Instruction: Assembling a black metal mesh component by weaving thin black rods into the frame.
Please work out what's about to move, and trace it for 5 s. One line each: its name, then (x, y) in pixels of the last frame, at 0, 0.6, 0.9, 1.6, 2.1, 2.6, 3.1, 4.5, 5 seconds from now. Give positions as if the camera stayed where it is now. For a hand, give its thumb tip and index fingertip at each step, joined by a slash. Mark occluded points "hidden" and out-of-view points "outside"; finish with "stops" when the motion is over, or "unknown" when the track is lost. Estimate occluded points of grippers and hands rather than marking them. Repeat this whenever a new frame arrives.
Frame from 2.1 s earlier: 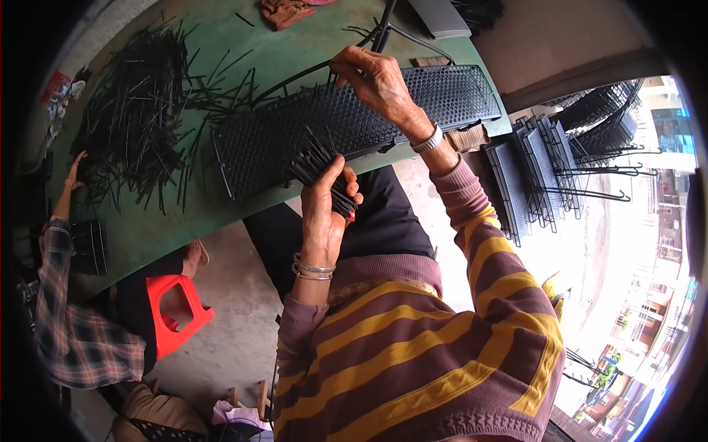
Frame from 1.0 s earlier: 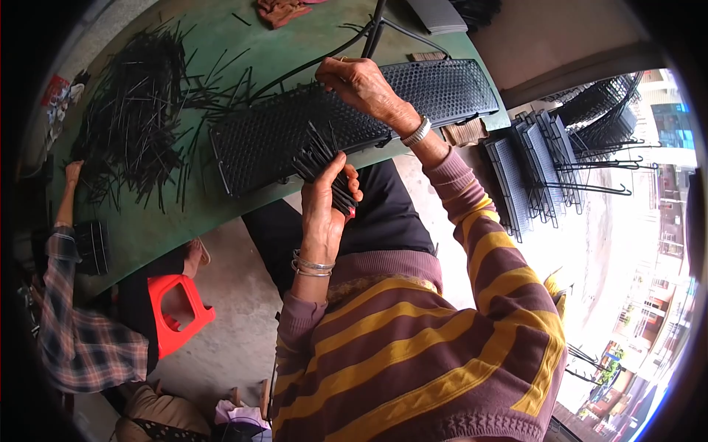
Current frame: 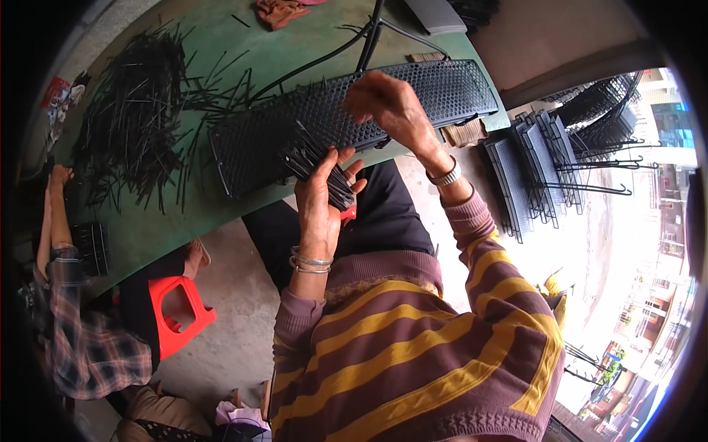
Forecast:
bundle of thin black rods: (319, 169) (322, 164) (324, 168) (330, 164) (332, 162) (333, 160) (331, 168) (346, 171) (345, 173)
thin black rod: hidden hidden hidden hidden hidden (343, 131) (369, 84) (357, 66) (356, 69)
left hand: (335, 149)/(337, 148) (334, 144)/(343, 141) (337, 145)/(343, 147) (342, 140)/(351, 144) (348, 142)/(357, 145) (352, 141)/(359, 140) (340, 143)/(346, 142) (359, 151)/(365, 157) (358, 154)/(364, 160)
right hand: (353, 100)/(351, 98) (338, 79)/(335, 74) (338, 111)/(339, 108) (356, 70)/(353, 69) (348, 120)/(348, 119) (354, 124)/(350, 125) (388, 67)/(387, 65) (370, 51)/(369, 48) (370, 56)/(367, 52)

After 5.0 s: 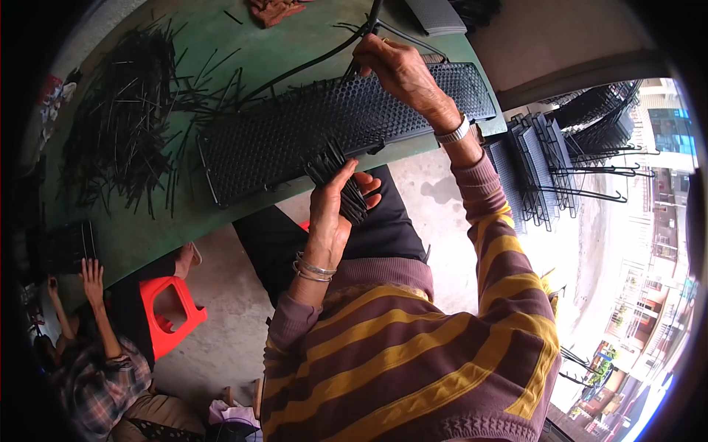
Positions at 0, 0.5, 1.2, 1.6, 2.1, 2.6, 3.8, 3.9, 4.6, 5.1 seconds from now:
bundle of thin black rods: (336, 181) (339, 181) (342, 181) (343, 181) (340, 182) (339, 183) (341, 179) (339, 181) (352, 167) (349, 170)
thin black rod: hidden hidden hidden hidden hidden hidden hidden (352, 144) (367, 74) (361, 77)
left hand: (350, 162)/(356, 167) (348, 160)/(357, 165) (358, 160)/(362, 167) (359, 161)/(363, 173) (351, 159)/(362, 162) (349, 160)/(360, 164) (357, 158)/(363, 159) (356, 160)/(362, 164) (364, 145)/(374, 145) (362, 149)/(370, 154)
right hand: (365, 58)/(362, 55) (355, 66)/(353, 63) (355, 58)/(357, 58) (351, 63)/(351, 62) (356, 65)/(355, 64) (354, 68)/(347, 63) (361, 87)/(362, 74) (362, 124)/(358, 117) (384, 57)/(391, 55) (375, 63)/(374, 63)

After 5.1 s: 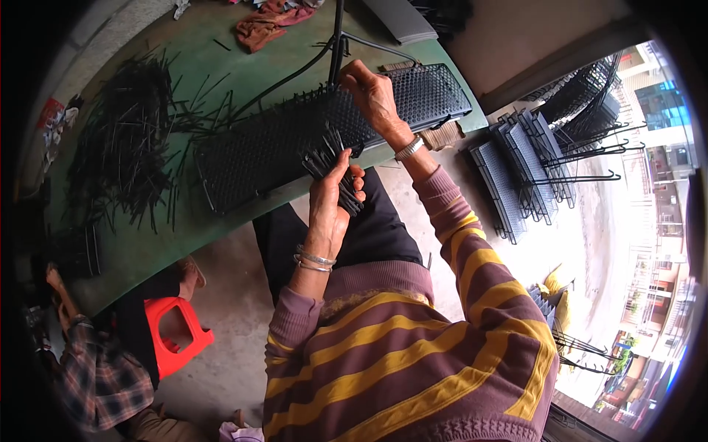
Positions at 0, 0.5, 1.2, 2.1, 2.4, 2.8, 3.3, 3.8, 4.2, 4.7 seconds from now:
bundle of thin black rods: (333, 172) (333, 173) (332, 170) (313, 171) (302, 173) (287, 177) (304, 169) (297, 171) (301, 174) (298, 179)
thin black rod: hidden hidden (350, 148) (344, 77) hidden hidden hidden hidden hidden hidden
left hand: (342, 151)/(351, 156) (345, 152)/(350, 154) (345, 149)/(350, 150) (327, 150)/(329, 156) unknown
right hand: (349, 74)/(347, 74) (340, 77)/(337, 75) (354, 129)/(352, 131) (352, 60)/(354, 61) (338, 71)/(338, 70) (336, 69)/(337, 72) (338, 72)/(342, 71) (338, 72)/(340, 72) (335, 72)/(336, 71) (339, 69)/(342, 70)

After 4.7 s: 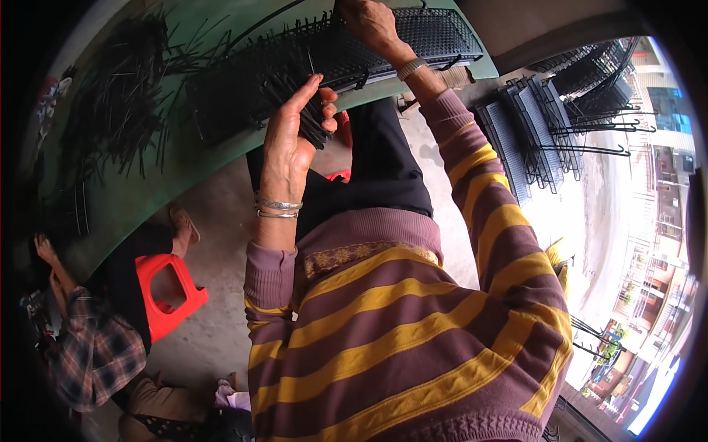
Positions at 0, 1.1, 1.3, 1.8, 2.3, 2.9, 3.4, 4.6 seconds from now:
bundle of thin black rods: (295, 104) (316, 109) (312, 110) (286, 105) (282, 107) (330, 86) (382, 99) (383, 101)
left hand: (314, 77)/(320, 80) (332, 86)/(337, 88) (327, 86)/(333, 88) (300, 78)/(307, 80) (294, 81)/(302, 82) (347, 64)/(354, 68) (399, 80)/(407, 91) (401, 87)/(410, 99)

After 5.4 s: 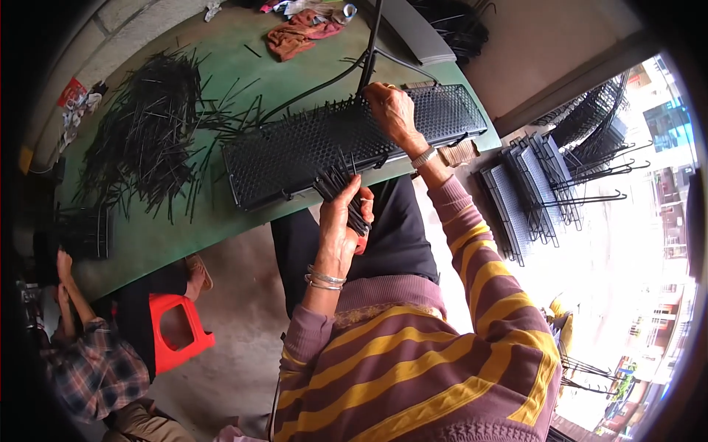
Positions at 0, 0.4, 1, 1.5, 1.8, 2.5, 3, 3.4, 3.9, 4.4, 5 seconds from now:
bundle of thin black rods: (342, 197) (344, 181) (347, 178) (350, 175) (353, 172) (357, 167) stops
left hand: (356, 176)/(358, 181) (360, 161)/(362, 166) (359, 156)/(365, 160) (364, 154)/(368, 157) (368, 154)/(370, 157) (373, 150)/(374, 154) stops
right hand: (368, 92)/(368, 90) (371, 97)/(373, 95) (401, 85)/(401, 84) (383, 84)/(381, 85) (386, 76)/(382, 79) (376, 90)/(372, 89) (378, 93)/(375, 90) (384, 96)/(384, 91) (412, 89)/(408, 86) (400, 83)/(397, 82) (388, 95)/(385, 96)

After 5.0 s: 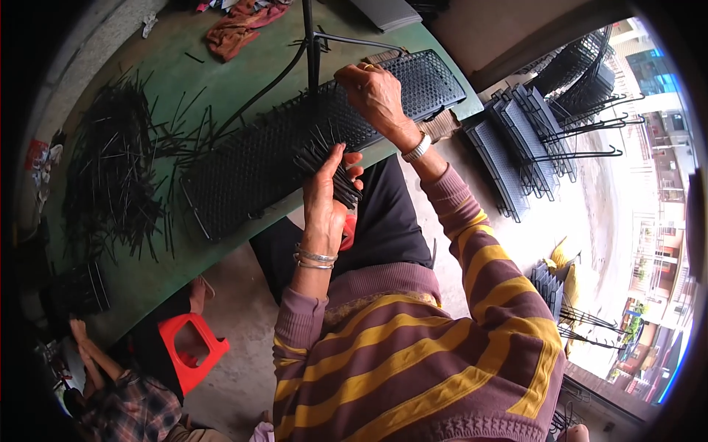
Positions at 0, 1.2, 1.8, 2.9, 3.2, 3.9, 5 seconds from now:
bundle of thin black rods: (326, 168) (333, 172) (345, 182) (338, 180) (336, 181) (321, 179) (309, 198)
thin black rod: hidden (355, 83) (348, 72) (341, 79) hidden hidden hidden
left hand: (337, 145)/(341, 146) (343, 147)/(344, 145) (352, 160)/(359, 159) (348, 161)/(353, 160) (342, 159)/(350, 162) (332, 157)/(340, 157) (319, 180)/(324, 178)
right hand: (346, 79)/(343, 80) (376, 63)/(368, 61) (367, 56)/(361, 52) (349, 74)/(346, 71) (346, 77)/(341, 73) (343, 82)/(337, 75) (435, 93)/(450, 84)

